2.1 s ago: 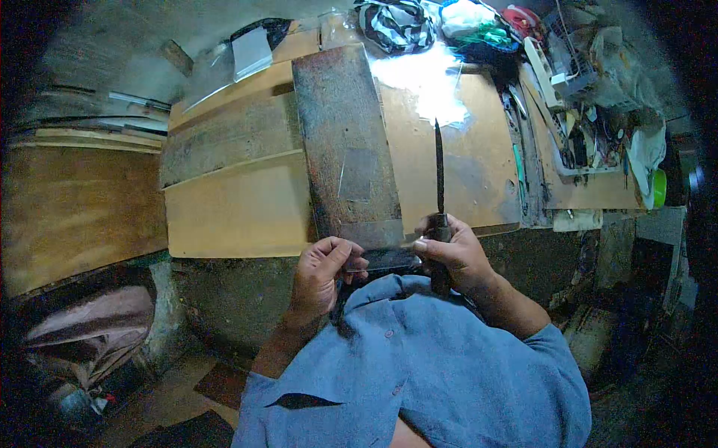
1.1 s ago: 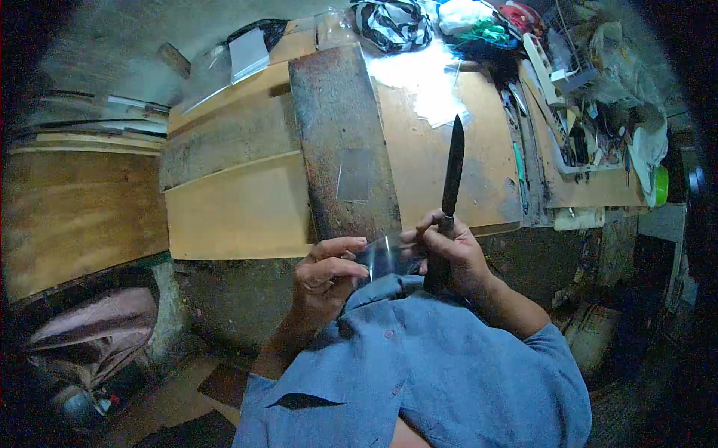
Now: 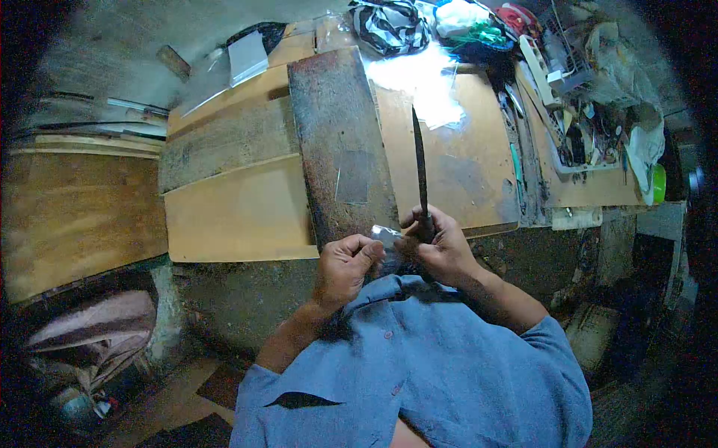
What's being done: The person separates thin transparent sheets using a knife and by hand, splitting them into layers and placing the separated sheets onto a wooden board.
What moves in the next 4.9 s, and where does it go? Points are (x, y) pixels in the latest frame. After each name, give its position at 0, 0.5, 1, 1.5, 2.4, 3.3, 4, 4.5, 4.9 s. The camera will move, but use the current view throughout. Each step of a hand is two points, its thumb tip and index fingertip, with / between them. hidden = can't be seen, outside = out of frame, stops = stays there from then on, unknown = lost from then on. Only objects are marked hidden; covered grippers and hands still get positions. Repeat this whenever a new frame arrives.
knife with dark handle: (423, 197) (432, 232) (426, 253) (396, 249) (416, 193) (421, 218) (412, 237) (429, 247) (427, 247)
thin transparent sheet: (384, 240) (365, 234) (370, 236) (379, 260) (372, 236) (359, 226) (377, 240) (361, 234) (374, 232)
left hand: (379, 243)/(381, 255) (345, 227)/(352, 244) (357, 237)/(361, 243) (390, 270)/(388, 272) (362, 237)/(362, 235) (331, 218)/(341, 232) (364, 240)/(364, 246) (329, 219)/(337, 229) (355, 239)/(357, 239)
right hand: (407, 248)/(406, 227) (449, 263)/(446, 249) (451, 277)/(450, 257) (426, 267)/(424, 246) (391, 239)/(404, 222) (433, 256)/(434, 237) (435, 263)/(438, 245) (461, 275)/(457, 256) (458, 273)/(453, 253)

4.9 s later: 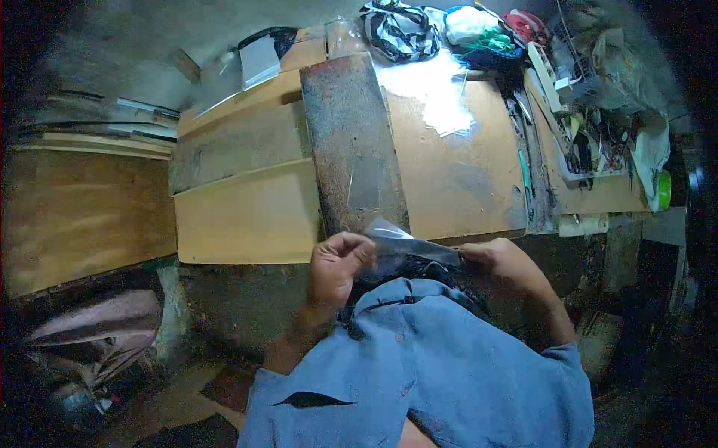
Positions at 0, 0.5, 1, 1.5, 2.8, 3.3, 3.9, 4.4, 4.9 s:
knife with dark handle: (438, 253) (433, 240) (452, 263) (433, 252) (442, 267) (457, 258) (456, 265) (424, 260) (439, 212)
thin transparent sheet: (387, 237) (382, 237) (374, 233) (394, 252) (365, 248) (362, 244) (378, 249) (389, 259) (387, 262)
left hand: (369, 245)/(370, 244) (366, 245)/(367, 253) (353, 232)/(358, 241) (378, 255)/(378, 256) (346, 247)/(355, 255) (348, 250)/(353, 255) (366, 256)/(368, 257) (398, 270)/(399, 269) (392, 281)/(392, 284)
right hand: (468, 279)/(463, 259) (456, 270)/(454, 250) (481, 288)/(477, 268) (462, 279)/(456, 257) (463, 293)/(472, 275) (477, 289)/(479, 268) (479, 292)/(482, 274) (449, 286)/(450, 264) (464, 238)/(466, 225)

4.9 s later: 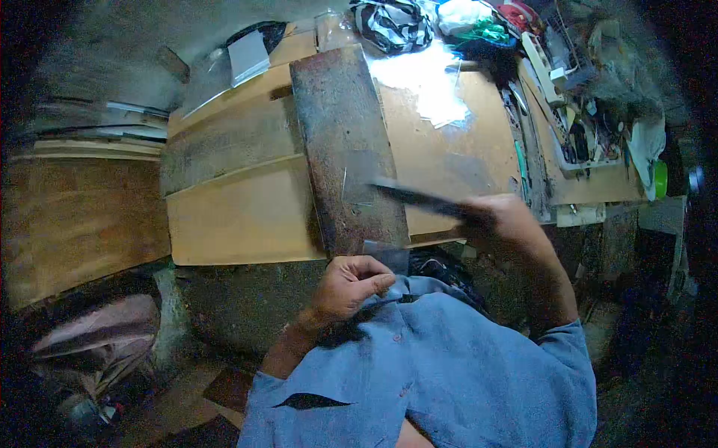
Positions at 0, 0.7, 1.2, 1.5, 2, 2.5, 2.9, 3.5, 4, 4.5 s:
knife with dark handle: (438, 205) (383, 135) (514, 166) (494, 163) (503, 162) (513, 160) (521, 170) (439, 204) (441, 205) (428, 208)
thin transparent sheet: (385, 258) (357, 175) stops
thin transparent sheet: (466, 171) (466, 171) (466, 171) (466, 171) (474, 177) (479, 171) (485, 179) (406, 263) (391, 251) (375, 248)
left hand: (391, 278)/(392, 281) (358, 233)/(341, 215) (355, 236)/(343, 219) (369, 237)/(359, 220) (375, 241)/(368, 224) (385, 242)/(380, 227) (390, 240)/(387, 224) (386, 245)/(387, 249) (356, 254)/(364, 258) (340, 249)/(351, 252)
right hand: (464, 231)/(465, 219) (367, 166)/(379, 158) (496, 179)/(506, 174) (479, 184)/(495, 177) (489, 184)/(495, 181) (492, 181)/(501, 176) (502, 186)/(502, 176) (429, 268)/(422, 243) (418, 254)/(420, 232) (411, 259)/(414, 234)

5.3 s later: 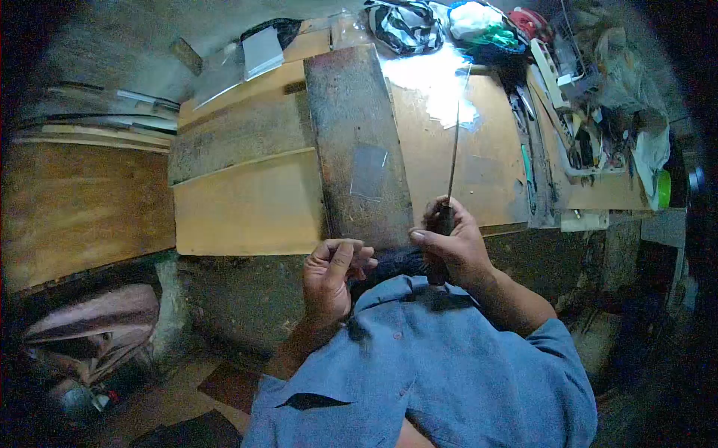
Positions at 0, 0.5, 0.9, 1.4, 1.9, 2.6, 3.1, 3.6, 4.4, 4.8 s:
knife with dark handle: (450, 193) (462, 195) (444, 203) (437, 197) (447, 228) (426, 242) (450, 199) (447, 185) (440, 193) (433, 253)
thin transparent sheet: (387, 241) (389, 243) (392, 250) (404, 252) (376, 222) (393, 246) (396, 258) (391, 224) (390, 228) (358, 206)
left hand: (345, 243)/(357, 244) (348, 245)/(354, 248) (368, 244)/(369, 245) (394, 253)/(396, 258) (358, 227)/(366, 237) (387, 248)/(387, 252) (392, 273)/(391, 277) (393, 243)/(396, 243) (374, 237)/(376, 243) (343, 219)/(349, 225)
right hand: (416, 234)/(425, 216) (427, 233)/(438, 216) (417, 252)/(425, 226) (419, 255)/(425, 230) (463, 258)/(464, 241) (449, 267)/(450, 250) (466, 224)/(471, 215) (419, 232)/(430, 217) (432, 230)/(438, 217) (454, 281)/(457, 262)

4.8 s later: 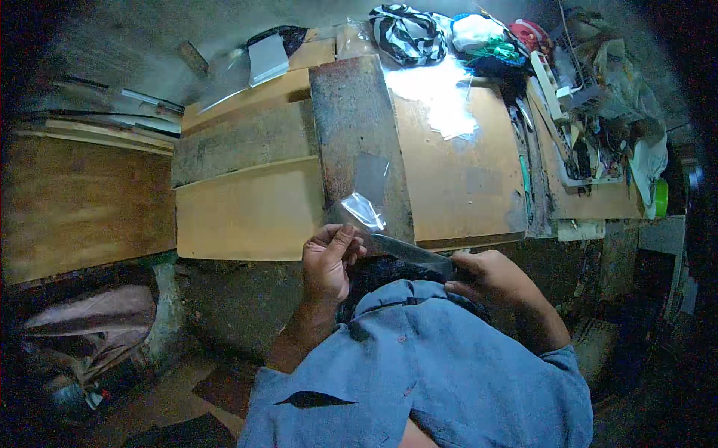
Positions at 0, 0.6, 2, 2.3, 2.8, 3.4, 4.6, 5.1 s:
knife with dark handle: (433, 261) (420, 235) (428, 146) (512, 170) (498, 167) (495, 164) (438, 210) (446, 213)
thin transparent sheet: (361, 214) (391, 236) (370, 181) stops
thin transparent sheet: (482, 183) (482, 183) (482, 183) (482, 183) (482, 183) (474, 181) (404, 245) (382, 249)
left hand: (347, 227)/(352, 232) (392, 266)/(393, 262) (362, 252)/(336, 227) (364, 252)/(345, 226) (378, 252)/(366, 226) (380, 256)/(370, 232) (376, 252)/(380, 253) (356, 251)/(367, 259)
right hand: (453, 288)/(456, 270) (436, 262)/(438, 248) (415, 169)/(424, 157) (495, 184)/(505, 178) (485, 185)/(495, 181) (487, 183)/(495, 180) (419, 250)/(418, 226) (419, 250)/(423, 223)

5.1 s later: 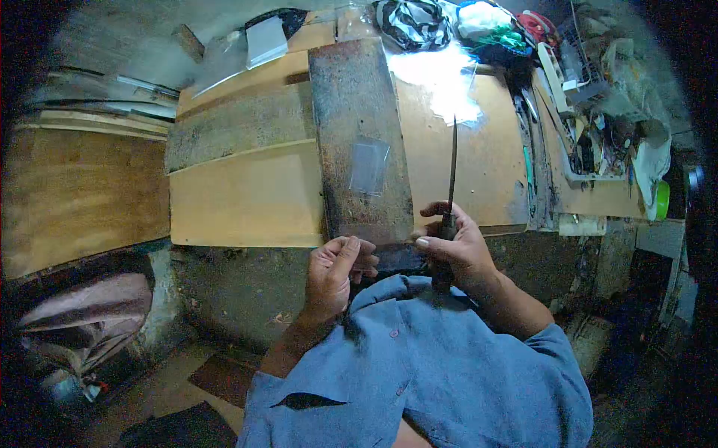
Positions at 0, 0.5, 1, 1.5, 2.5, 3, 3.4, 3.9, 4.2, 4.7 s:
knife with dark handle: (450, 202) (449, 204) (448, 207) (435, 206) (452, 248) (425, 247) (412, 242) (427, 193) (435, 188) (433, 182)
thin transparent sheet: (384, 239) (383, 245) (386, 247) (406, 265) (369, 222) (388, 239) (397, 264) (403, 240) (397, 228) (397, 223)
left hand: (354, 239)/(366, 248) (343, 235)/(368, 247) (349, 238)/(369, 250) (391, 261)/(391, 256) (350, 219)/(356, 231) (388, 249)/(391, 251) (395, 274)/(395, 279) (390, 237)/(392, 236) (384, 235)/(387, 234) (387, 240)/(389, 245)
right hand: (421, 240)/(426, 211) (422, 243)/(426, 215) (424, 247)/(425, 219) (418, 255)/(418, 223) (471, 272)/(467, 252) (447, 271)/(443, 249) (446, 255)/(444, 237) (406, 245)/(410, 222) (410, 234)/(419, 214) (417, 224)/(422, 205)

